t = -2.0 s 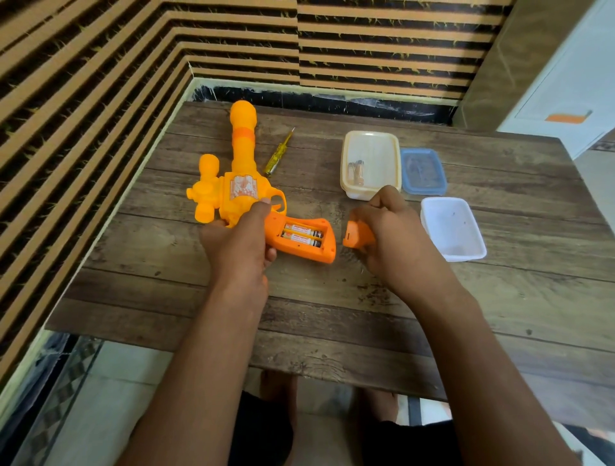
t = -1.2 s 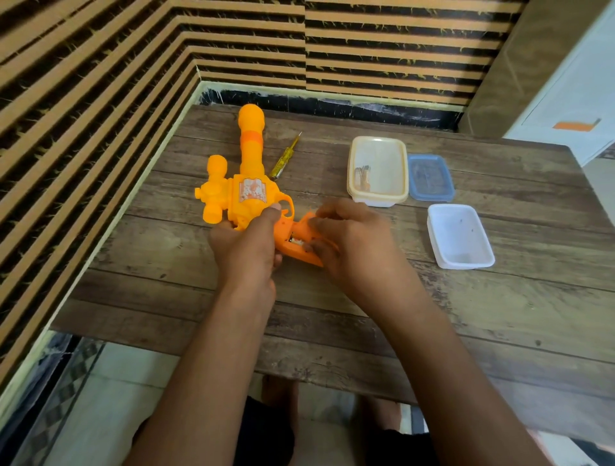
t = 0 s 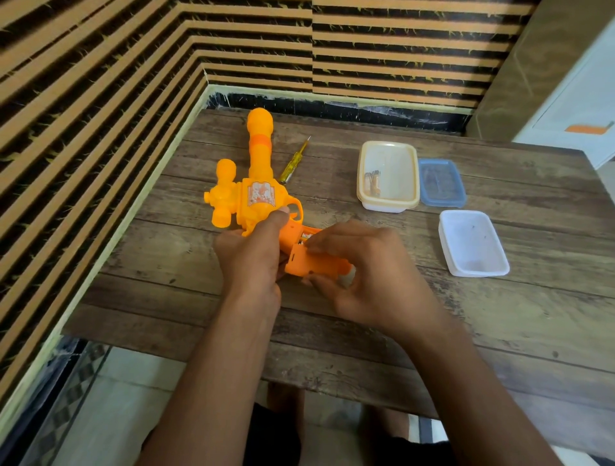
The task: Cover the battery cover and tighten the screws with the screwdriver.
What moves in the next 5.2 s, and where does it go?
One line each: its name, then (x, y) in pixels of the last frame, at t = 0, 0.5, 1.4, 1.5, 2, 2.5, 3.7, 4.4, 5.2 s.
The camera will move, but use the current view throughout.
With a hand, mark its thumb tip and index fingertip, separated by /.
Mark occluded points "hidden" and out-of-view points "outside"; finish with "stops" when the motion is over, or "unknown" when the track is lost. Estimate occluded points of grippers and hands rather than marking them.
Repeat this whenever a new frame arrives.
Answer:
orange battery cover: (315, 262) (315, 261) (310, 242) (311, 242) (322, 244) (324, 244) (317, 244) (311, 243) (324, 246)
right hand: (310, 283)/(307, 249) (314, 281)/(311, 251) (321, 250)/(310, 238) (321, 251)/(307, 241) (357, 226)/(344, 217) (388, 285)/(366, 279) (334, 239)/(328, 243) (313, 243)/(321, 243) (311, 251)/(323, 242)

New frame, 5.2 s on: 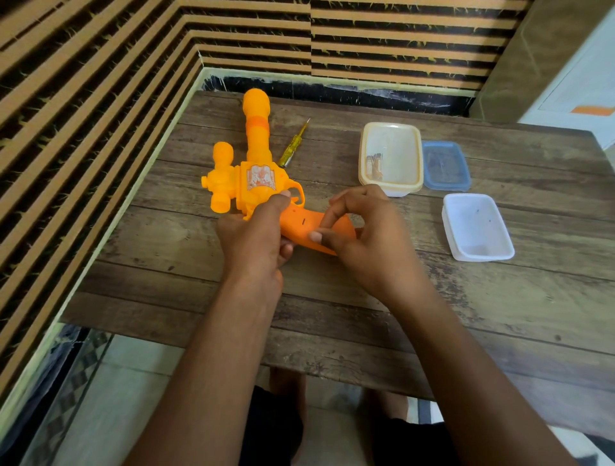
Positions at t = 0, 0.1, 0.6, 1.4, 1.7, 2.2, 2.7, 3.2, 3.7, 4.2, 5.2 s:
orange and yellow toy gun: (261, 186) (261, 187) (267, 188) (265, 189) (251, 185) (240, 181) (240, 179) (244, 178) (276, 185) (285, 190) (285, 190)
orange battery cover: (325, 231) (326, 229) (327, 233) (326, 232) (312, 226) (302, 229) (303, 227) (305, 229) (332, 239) (343, 245) (342, 248)
small metal screw: hidden hidden hidden hidden hidden (294, 233) (294, 233) (296, 234) (324, 245) (332, 250) (332, 250)
yellow screwdriver: (294, 143) (294, 143) (294, 143) (294, 143) (294, 143) (294, 143) (288, 161) (319, 154) (341, 171) (379, 174) (369, 194)
left hand: (287, 188)/(274, 194) (288, 189)/(273, 194) (292, 192)/(278, 198) (288, 192)/(275, 198) (275, 189)/(261, 196) (262, 185)/(250, 194) (260, 182)/(246, 192) (268, 182)/(257, 195) (304, 196)/(291, 198) (323, 208)/(300, 195) (322, 209)/(299, 199)
right hand: (311, 235)/(323, 226) (310, 235)/(326, 223) (309, 243)/(332, 221) (316, 248)/(327, 225) (302, 236)/(316, 217) (312, 178)/(284, 163) (292, 163)/(281, 154) (328, 167)/(314, 149) (352, 188)/(342, 158) (366, 180)/(374, 180) (361, 195)/(373, 200)

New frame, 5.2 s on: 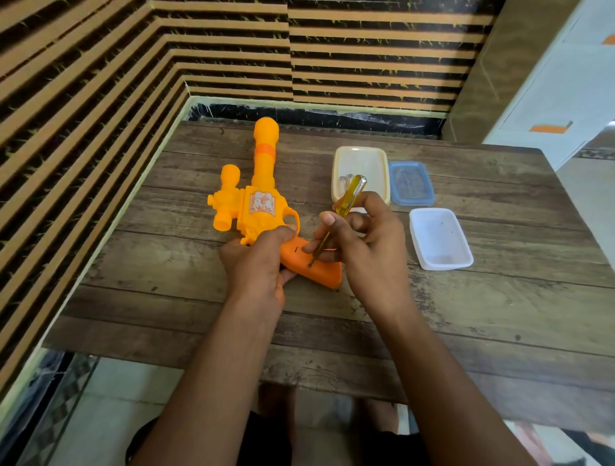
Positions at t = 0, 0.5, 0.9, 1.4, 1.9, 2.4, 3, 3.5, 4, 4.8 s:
yellow screwdriver: (338, 213) (335, 217) (331, 220) (318, 230) (316, 234) (314, 231) (319, 236) (316, 238) (317, 233) (316, 232)
right hand: (331, 214)/(342, 219) (317, 225)/(338, 172) (326, 218)/(327, 189) (318, 220)/(312, 198) (310, 219)/(309, 194) (329, 219)/(310, 190) (321, 213)/(313, 198) (320, 218)/(303, 213) (325, 217)/(307, 208) (315, 218)/(309, 203)

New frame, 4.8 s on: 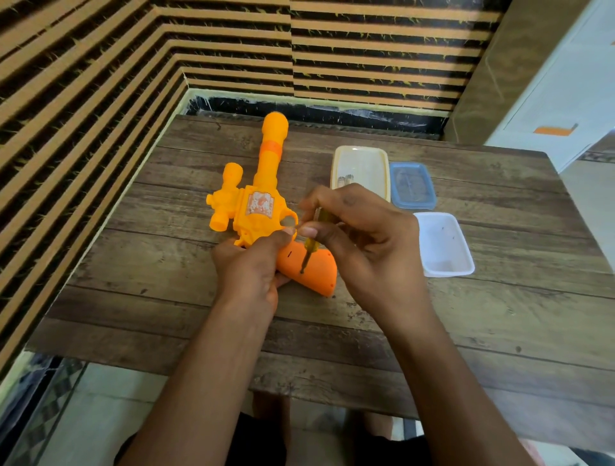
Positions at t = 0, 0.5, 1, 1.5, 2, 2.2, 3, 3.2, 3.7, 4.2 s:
right hand: (311, 223)/(305, 207) (316, 224)/(308, 204) (322, 225)/(306, 204) (319, 226)/(300, 203) (311, 221)/(302, 199) (316, 226)/(308, 206) (309, 219)/(310, 195) (318, 224)/(307, 195) (318, 220)/(322, 193) (320, 228)/(316, 193)

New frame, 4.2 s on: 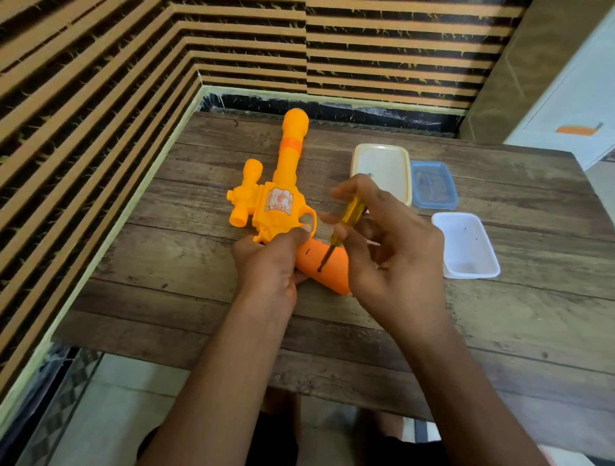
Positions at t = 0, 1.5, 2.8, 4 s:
right hand: (345, 226)/(343, 191) (359, 227)/(334, 207) (335, 212)/(336, 198) (349, 227)/(326, 198)

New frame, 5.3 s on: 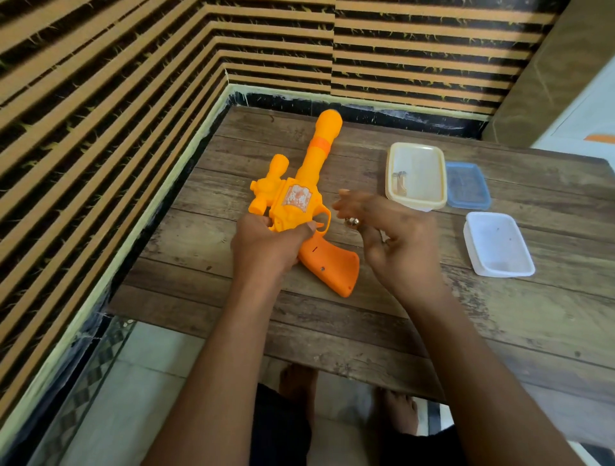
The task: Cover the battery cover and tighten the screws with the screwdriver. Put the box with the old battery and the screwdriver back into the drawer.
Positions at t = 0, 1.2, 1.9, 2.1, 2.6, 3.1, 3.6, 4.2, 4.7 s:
yellow screwdriver: (352, 221) (356, 210) (363, 212) stops
white plastic container: (499, 244) (499, 244) (465, 258) (450, 268) (434, 260) (437, 260) (440, 261) (439, 259) (443, 234)
blue plastic lid: (467, 184) (467, 184) (467, 184) (467, 184) (468, 190) (463, 218) (449, 243) (438, 252) (438, 224)
left hand: (316, 221)/(288, 223) (364, 201)/(359, 201) (451, 235)/(439, 225) (429, 244)/(424, 230) (406, 232)/(402, 221) (408, 226)/(403, 216) (408, 224)/(404, 221) (420, 222)/(412, 235) (421, 175)/(426, 206)
right hand: (374, 220)/(345, 208) (425, 220)/(409, 204) (505, 224)/(499, 202) (495, 227)/(476, 217) (459, 221)/(462, 212) (454, 235)/(487, 208) (439, 243)/(471, 218) (449, 244)/(458, 246) (452, 213)/(460, 217)

